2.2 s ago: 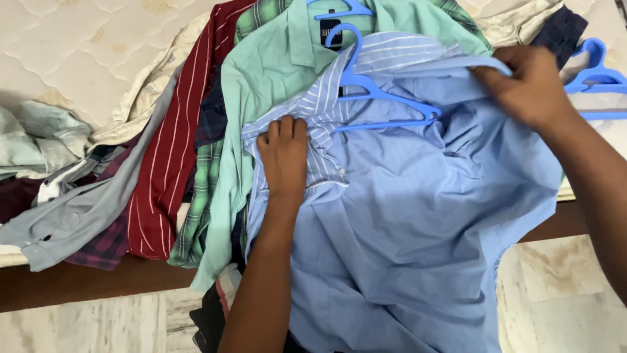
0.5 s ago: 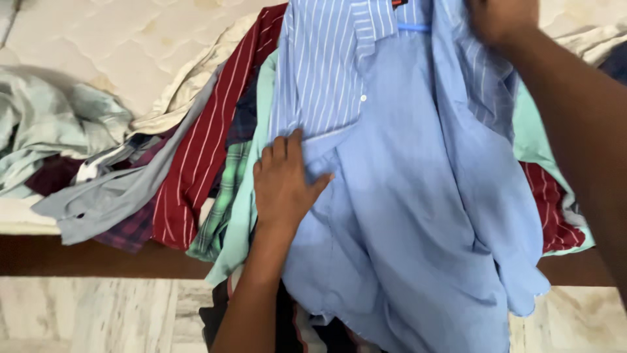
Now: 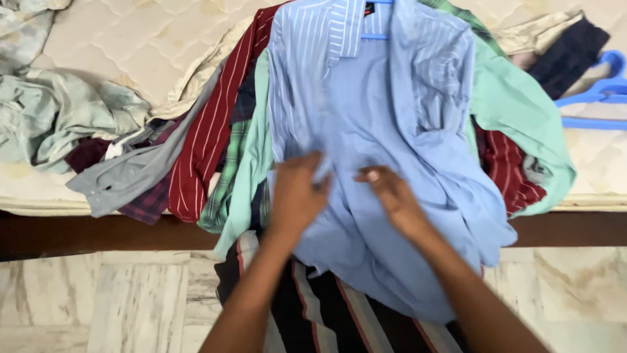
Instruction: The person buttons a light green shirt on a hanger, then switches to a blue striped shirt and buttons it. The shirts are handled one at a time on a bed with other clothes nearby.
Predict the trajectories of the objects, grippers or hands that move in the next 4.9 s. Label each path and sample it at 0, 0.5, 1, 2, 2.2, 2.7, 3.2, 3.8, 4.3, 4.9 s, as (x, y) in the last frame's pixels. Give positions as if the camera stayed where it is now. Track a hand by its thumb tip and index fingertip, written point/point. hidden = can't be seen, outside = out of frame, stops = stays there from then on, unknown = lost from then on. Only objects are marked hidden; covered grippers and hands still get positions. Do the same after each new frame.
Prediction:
blue striped shirt: (372, 147) (365, 148) (364, 151) (355, 139) (360, 149) (344, 133) (339, 137) (346, 135) (351, 130) (349, 143)
left hand: (329, 178)/(323, 157) (325, 252)/(322, 241) (301, 203)/(272, 190) (295, 220)/(297, 206) (332, 216)/(334, 198) (347, 213)/(338, 182) (320, 196)/(334, 187) (323, 199)/(341, 195) (395, 251)/(392, 213) (334, 213)/(313, 191)
right hand: (378, 168)/(368, 177) (374, 153)/(360, 165) (353, 160)/(364, 150) (443, 166)/(464, 153) (432, 188)/(448, 173) (428, 167)/(425, 165) (437, 155)/(429, 162) (463, 147)/(448, 154) (519, 137)/(531, 128) (420, 217)/(414, 210)

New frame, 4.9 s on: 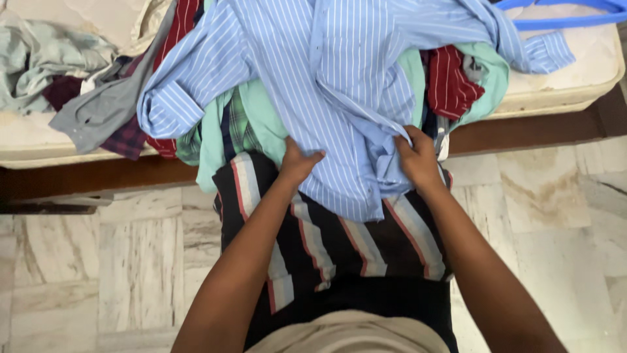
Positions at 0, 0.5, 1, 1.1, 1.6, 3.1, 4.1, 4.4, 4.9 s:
blue striped shirt: (328, 78) (323, 92) (321, 97) (322, 98) (337, 98) (341, 122) (342, 113) stops
left hand: (321, 150)/(300, 134) (249, 169)/(255, 164) (234, 194)/(219, 182) (235, 181)/(224, 171) (322, 87)/(321, 82) (320, 103)/(319, 93) (339, 75)/(336, 68) stops
right hand: (398, 138)/(393, 135) (445, 160)/(448, 138) (378, 205)/(382, 186) (381, 194)/(385, 179) (369, 89)/(368, 92) (354, 91)/(369, 83) (353, 86)/(354, 88) (352, 85)/(353, 85) (356, 79)/(354, 80)

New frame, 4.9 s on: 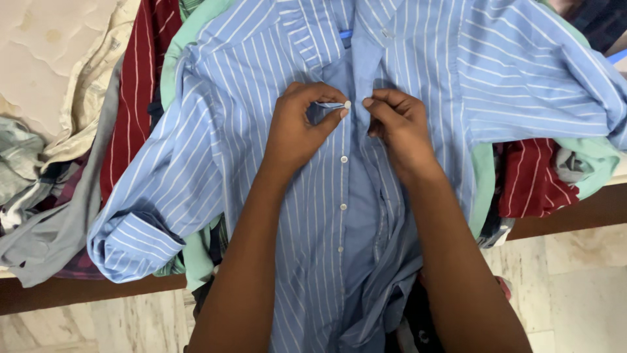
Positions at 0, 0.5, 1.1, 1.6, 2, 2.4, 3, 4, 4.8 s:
left hand: (344, 113)/(342, 101) (346, 110)/(340, 101) (346, 110)/(343, 104) (342, 107)/(337, 102) (342, 108)/(338, 103) (343, 110)/(338, 105) (340, 108)/(335, 104) (334, 105)/(354, 82) (338, 104)/(338, 98)
right hand: (367, 102)/(363, 100) (355, 104)/(366, 108) (361, 103)/(356, 103) (354, 105)/(353, 100) (354, 105)/(361, 107) (349, 106)/(349, 102) stops

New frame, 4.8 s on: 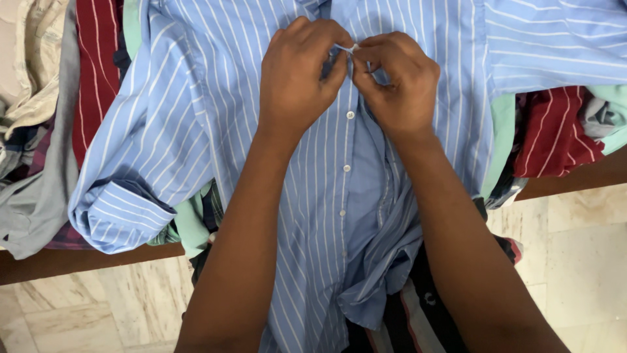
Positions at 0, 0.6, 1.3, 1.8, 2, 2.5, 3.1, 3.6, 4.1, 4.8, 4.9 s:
blue striped shirt: (351, 120) (348, 117) (344, 123) (348, 118) (350, 114) (376, 117) (357, 109) (353, 113) (361, 107) (366, 106) (366, 106)
left hand: (345, 54)/(345, 46) (347, 42)/(349, 30) (352, 46)/(349, 42) (345, 35)/(340, 37) (343, 33)/(338, 27) (359, 70)/(359, 54) (345, 97)/(351, 77) (348, 81)/(345, 77) (368, 90)/(357, 85) (370, 95)/(367, 88) (370, 94)/(366, 88)
right hand: (356, 57)/(361, 52) (359, 56)/(365, 53) (361, 59)/(361, 55) (352, 56)/(357, 54) (359, 47)/(364, 41) (462, 45)/(456, 43) (361, 85)/(371, 71) (371, 98)/(379, 94) (419, 86)/(423, 82) (378, 86)/(388, 85) (378, 86)/(386, 82)

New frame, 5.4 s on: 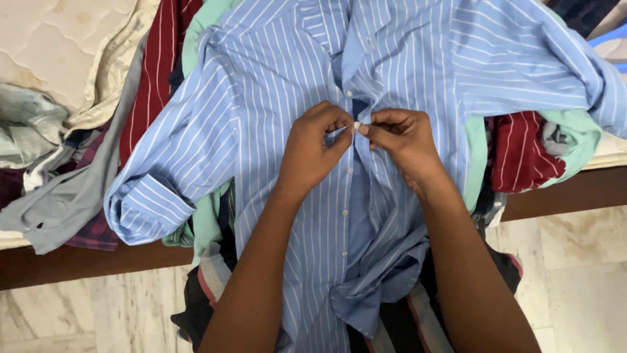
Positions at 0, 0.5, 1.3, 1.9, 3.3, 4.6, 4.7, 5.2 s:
blue striped shirt: (353, 142) (352, 143) (351, 152) (348, 155) (347, 152) (337, 154) (337, 156) (337, 162)
left hand: (352, 132)/(349, 127) (351, 132)/(351, 127) (350, 126)/(354, 113) (351, 123)/(346, 120) (348, 118)/(352, 116) (336, 137)/(333, 129) (340, 135)/(334, 128) (346, 143)/(341, 135)
right hand: (364, 129)/(366, 122) (362, 130)/(361, 125) (357, 131)/(365, 128) (358, 125)/(359, 114) (359, 125)/(360, 120) (357, 124)/(361, 118) (360, 129)/(366, 125) (371, 135)/(371, 138)

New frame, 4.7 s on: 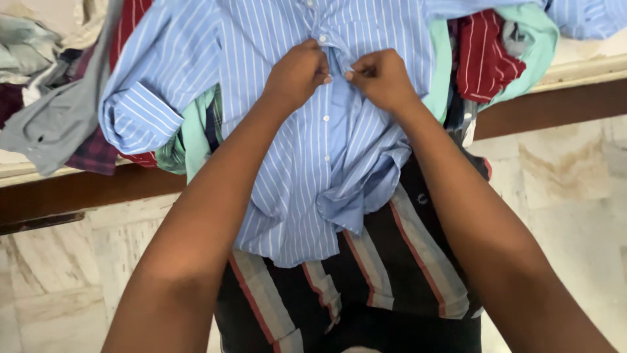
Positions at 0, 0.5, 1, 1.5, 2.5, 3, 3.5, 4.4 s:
blue striped shirt: (326, 96) (325, 92) (329, 94) (331, 101) (327, 112) (332, 109) (334, 99) (333, 95)
left hand: (329, 79)/(323, 71) (333, 76)/(328, 68) (335, 74)/(330, 71) (336, 75)/(332, 74) (328, 73)/(326, 63) (338, 74)/(338, 66) (337, 64)/(340, 57) (336, 56)/(329, 48)
right hand: (347, 75)/(353, 73) (355, 70)/(355, 75) (344, 75)/(352, 73) (345, 75)/(348, 69) (342, 82)/(350, 79) (349, 79)/(351, 71) (349, 71)/(351, 65) (344, 64)/(349, 55)

